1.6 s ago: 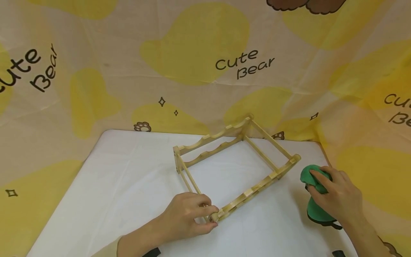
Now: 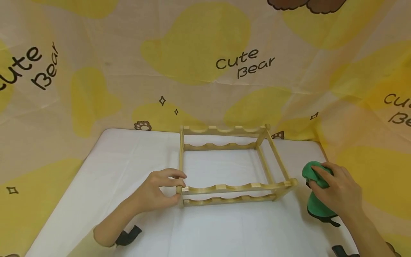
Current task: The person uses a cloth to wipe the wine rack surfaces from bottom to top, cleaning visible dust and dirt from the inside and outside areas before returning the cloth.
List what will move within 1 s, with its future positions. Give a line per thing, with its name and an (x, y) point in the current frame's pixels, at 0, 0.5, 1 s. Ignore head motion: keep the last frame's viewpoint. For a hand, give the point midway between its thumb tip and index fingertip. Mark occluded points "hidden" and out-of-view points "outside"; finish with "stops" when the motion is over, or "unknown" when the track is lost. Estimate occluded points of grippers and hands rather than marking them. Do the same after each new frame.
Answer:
green cleaning cloth: (319, 191) (317, 188) (311, 185)
left hand: (179, 193) (175, 185) (174, 183)
right hand: (312, 174) (311, 172) (304, 168)

